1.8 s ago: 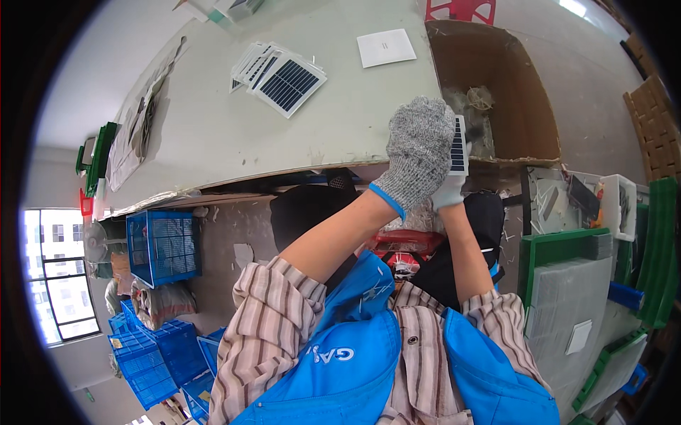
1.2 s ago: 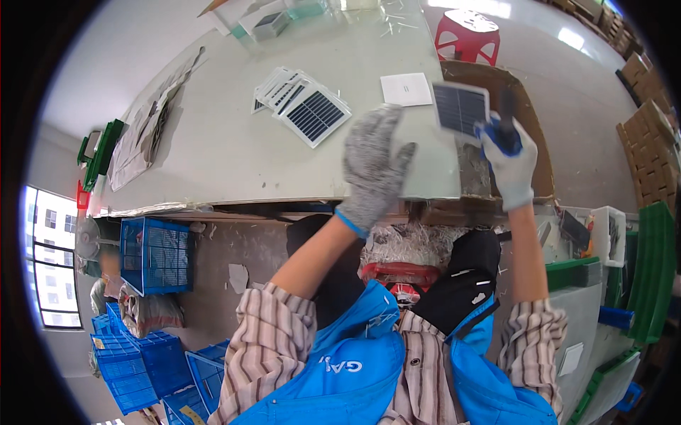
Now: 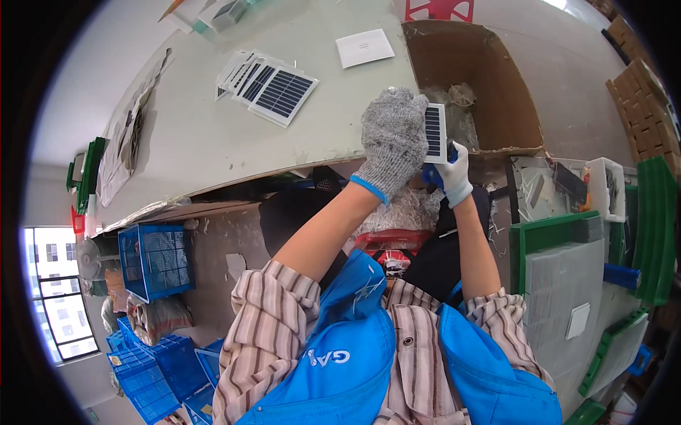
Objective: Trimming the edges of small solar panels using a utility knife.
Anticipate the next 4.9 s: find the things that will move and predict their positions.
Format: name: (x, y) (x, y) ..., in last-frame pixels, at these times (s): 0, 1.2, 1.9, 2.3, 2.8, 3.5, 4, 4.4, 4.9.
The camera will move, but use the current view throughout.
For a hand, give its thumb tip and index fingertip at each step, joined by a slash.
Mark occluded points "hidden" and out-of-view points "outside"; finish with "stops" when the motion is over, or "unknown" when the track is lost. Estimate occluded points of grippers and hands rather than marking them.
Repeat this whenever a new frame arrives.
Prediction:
utility knife: (450, 152) hidden (436, 192) (443, 176) (451, 158) (443, 93) (440, 177) (445, 169) (466, 147)
small solar panel: (429, 133) (434, 141) (434, 136) (436, 133) (431, 133) (437, 147) (433, 141) stops
left hand: (420, 119)/(422, 103) (434, 124)/(432, 103) (425, 117)/(424, 101) (428, 113)/(423, 96) (421, 124)/(426, 104) (439, 131)/(435, 110) (423, 129)/(431, 108) (425, 127)/(425, 108) (429, 124)/(431, 107)
right hand: (427, 151)/(426, 151) (430, 122)/(430, 116) (412, 202)/(415, 190) (432, 119)/(423, 109) (428, 157)/(424, 157) (434, 118)/(425, 110) (417, 175)/(418, 174) (426, 165)/(444, 148) (449, 145)/(444, 141)

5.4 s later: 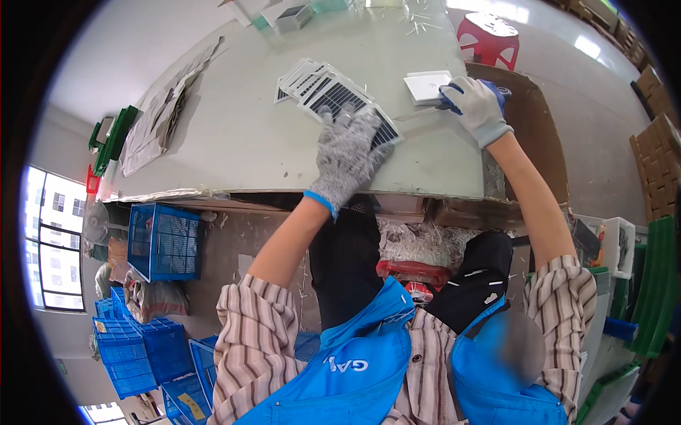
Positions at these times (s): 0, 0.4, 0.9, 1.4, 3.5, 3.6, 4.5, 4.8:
utility knife: (498, 92) (501, 188) (492, 209) (490, 212) hidden hidden (471, 232) (442, 251)
small solar panel: (367, 125) (458, 173) (419, 167) (379, 119) (347, 115) stops
small solar panel: hidden (473, 177) (439, 174) (439, 174) (479, 184) (479, 180) (473, 185) (474, 185)
left hand: (385, 145)/(370, 113) (465, 186)/(475, 158) (417, 202)/(422, 143) (381, 134)/(390, 112) (474, 175)/(477, 150) (475, 173)/(479, 148) (466, 169)/(474, 156) (466, 170)/(473, 154)
right hand: (451, 103)/(447, 86) (487, 185)/(489, 182) (479, 201)/(478, 198) (476, 206)/(475, 203) (484, 185)/(472, 172) (484, 179)/(470, 166) (452, 234)/(452, 235) (434, 249)/(436, 244)

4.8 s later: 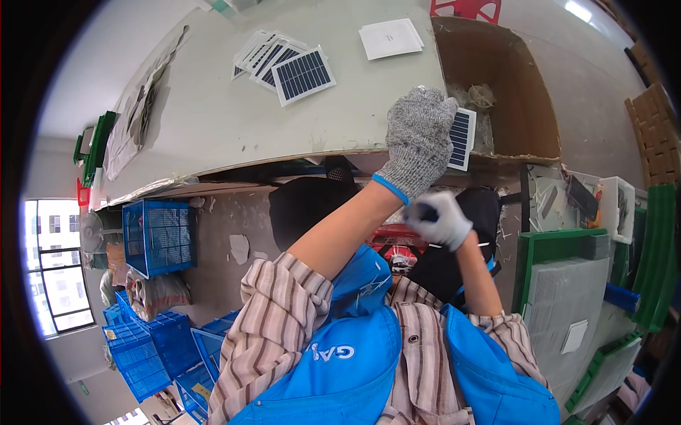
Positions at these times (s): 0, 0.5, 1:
utility knife: (425, 212) (479, 158) (475, 168)
right hand: (416, 211)/(418, 205) (445, 154)/(462, 140) (450, 165)/(448, 167)

